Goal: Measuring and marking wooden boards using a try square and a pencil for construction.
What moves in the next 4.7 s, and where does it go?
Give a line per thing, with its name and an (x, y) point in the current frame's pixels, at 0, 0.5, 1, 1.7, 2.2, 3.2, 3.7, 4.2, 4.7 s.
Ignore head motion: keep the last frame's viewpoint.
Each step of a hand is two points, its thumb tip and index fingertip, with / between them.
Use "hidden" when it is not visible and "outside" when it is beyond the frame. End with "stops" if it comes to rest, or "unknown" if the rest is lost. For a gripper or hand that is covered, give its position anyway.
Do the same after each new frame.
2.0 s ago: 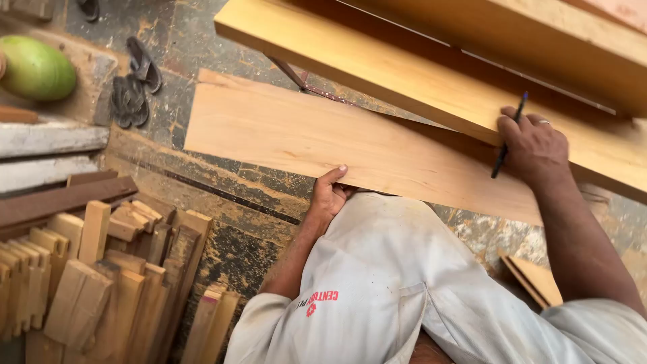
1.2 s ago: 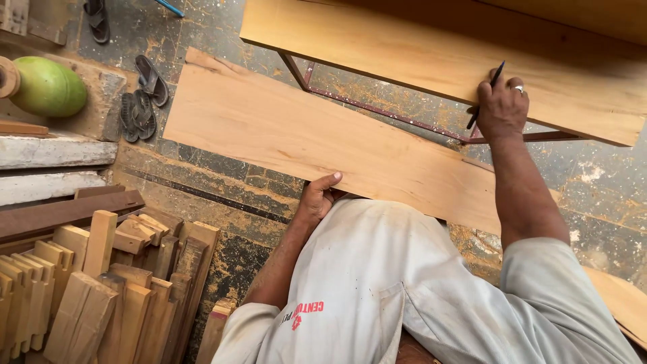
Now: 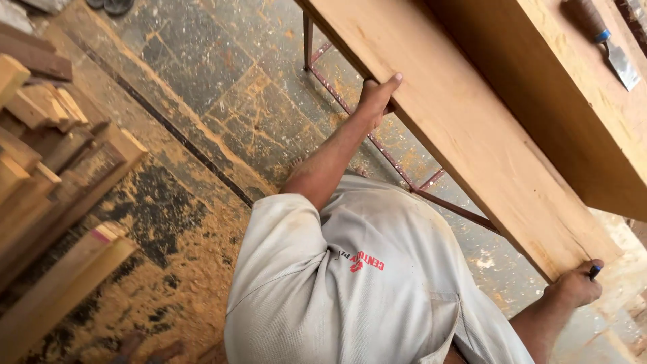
pale pinkish wooden board: (460, 126) (449, 107) (436, 100) (426, 93) (425, 88) (424, 84) (421, 75) (428, 81) (437, 82)
dark pen with blue tip: (594, 271) (561, 252) hidden hidden (530, 248) (525, 245) (525, 245) (524, 245) (534, 247)
left hand: (400, 76)/(397, 81) (355, 77)/(347, 87) outside outside outside outside outside outside outside
right hand: (603, 258)/(577, 267) (557, 237)/(551, 251) (558, 252)/(550, 246) (547, 248)/(542, 243) (522, 248)/(528, 248) (516, 256)/(526, 261) unknown

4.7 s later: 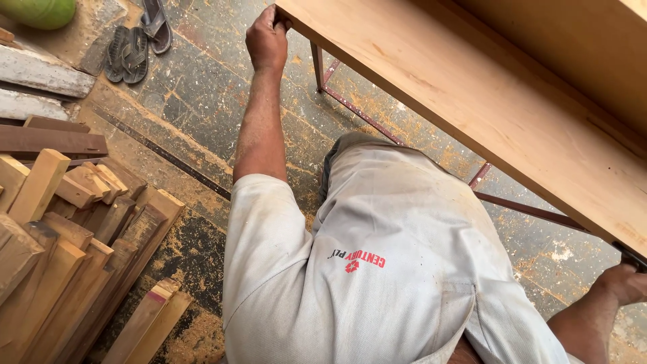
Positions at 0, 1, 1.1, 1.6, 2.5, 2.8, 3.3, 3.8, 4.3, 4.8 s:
pale pinkish wooden board: (475, 101) (449, 165) stops
dark pen with blue tip: (631, 254) (389, 135) (341, 121) (188, 155) (100, 154) (92, 133) (82, 152) (50, 154) (46, 171) (49, 159)
left hand: (279, 20)/(274, 4) (286, 263)/(281, 265) (273, 282)/(272, 288) (261, 286)/(264, 296) (222, 182)/(240, 191) (233, 106)/(255, 111) (217, 119)/(239, 124) (173, 150)/(196, 156) (175, 136)/(197, 142) (190, 121)/(215, 127)
right hand: (634, 265)/(641, 253) (377, 146)/(378, 146) (333, 135)/(339, 137) (192, 173)/(200, 167) (101, 156)/(101, 158) (92, 146)/(97, 140) (80, 150)/(81, 150) (55, 156)/(47, 151) (48, 168)/(44, 169) (47, 155)/(45, 157)

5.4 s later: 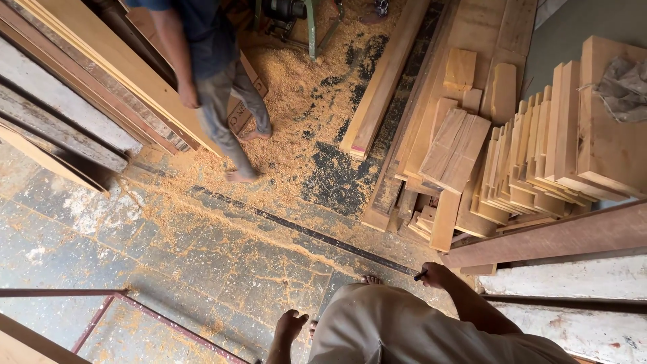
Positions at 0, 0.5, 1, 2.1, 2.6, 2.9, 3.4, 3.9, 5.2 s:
dark pen with blue tip: (421, 275) (414, 274) (416, 280) (418, 275) (419, 272) (421, 274) (431, 260) (431, 254) (421, 249)
left hand: (308, 314)/(296, 312) (306, 324)/(294, 321) (310, 326)/(297, 324) (309, 329)/(297, 325) (313, 325)/(300, 322) (318, 326)/(305, 324) (335, 320)/(325, 322) (342, 321)/(330, 322) (336, 321)/(329, 326)
right hand: (420, 277)/(424, 278) (413, 277)/(416, 276) (416, 279)/(418, 280) (418, 280)/(419, 277) (422, 278)/(423, 275) (424, 277)/(425, 276) (432, 261)/(435, 262) (432, 257)/(435, 256) (423, 250)/(425, 250)

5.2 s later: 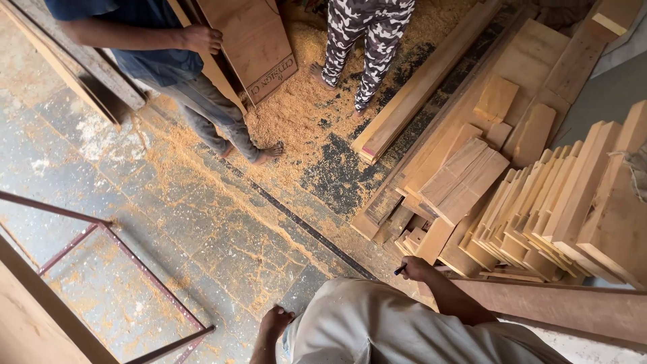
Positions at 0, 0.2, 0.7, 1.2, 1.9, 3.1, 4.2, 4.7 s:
pale pinkish wooden board: (30, 313) (30, 313) (30, 313) (30, 313) (30, 344) outside outside outside
dark pen with blue tip: (400, 269) (397, 267) (368, 246) (277, 244) (87, 275) (87, 319) (84, 318) (81, 316)
left hand: (294, 314)/(287, 317) (294, 316)/(284, 315) (283, 341)/(263, 337) outside outside outside stops
right hand: (402, 270)/(404, 271) (397, 267)/(400, 269) (363, 252)/(362, 250) (277, 252)/(279, 244) (83, 305)/(81, 309) (83, 340)/(83, 345) (79, 339)/(79, 343) (78, 338)/(77, 343)

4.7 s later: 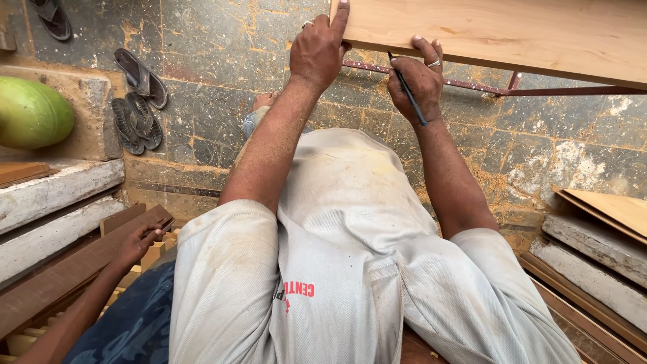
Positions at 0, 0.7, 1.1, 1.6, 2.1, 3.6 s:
pale pinkish wooden board: (500, 32) (499, 34) (500, 35) (490, 4) (490, 4) (627, 49)
dark pen with blue tip: (407, 89) (407, 89) (408, 90) (415, 129) (432, 178) outside
left hand: (345, 43)/outside (344, 42)/outside (346, 42)/outside (344, 50)/(337, 19) (337, 84)/(339, 66) (622, 81)/outside
right hand: (395, 65)/(391, 62) (394, 64)/(391, 62) (397, 65)/(392, 63) (401, 114)/(402, 109) (417, 165)/(422, 162) outside

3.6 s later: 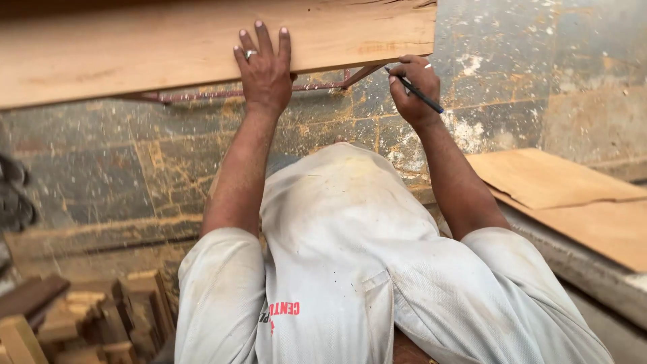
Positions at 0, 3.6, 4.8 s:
pale pinkish wooden board: (202, 49) (239, 69) (140, 19)
dark pen with blue tip: (416, 91) (411, 93) (452, 33)
right hand: (394, 77)/(394, 72) (391, 73)/(389, 70) (443, 30)/(453, 29)

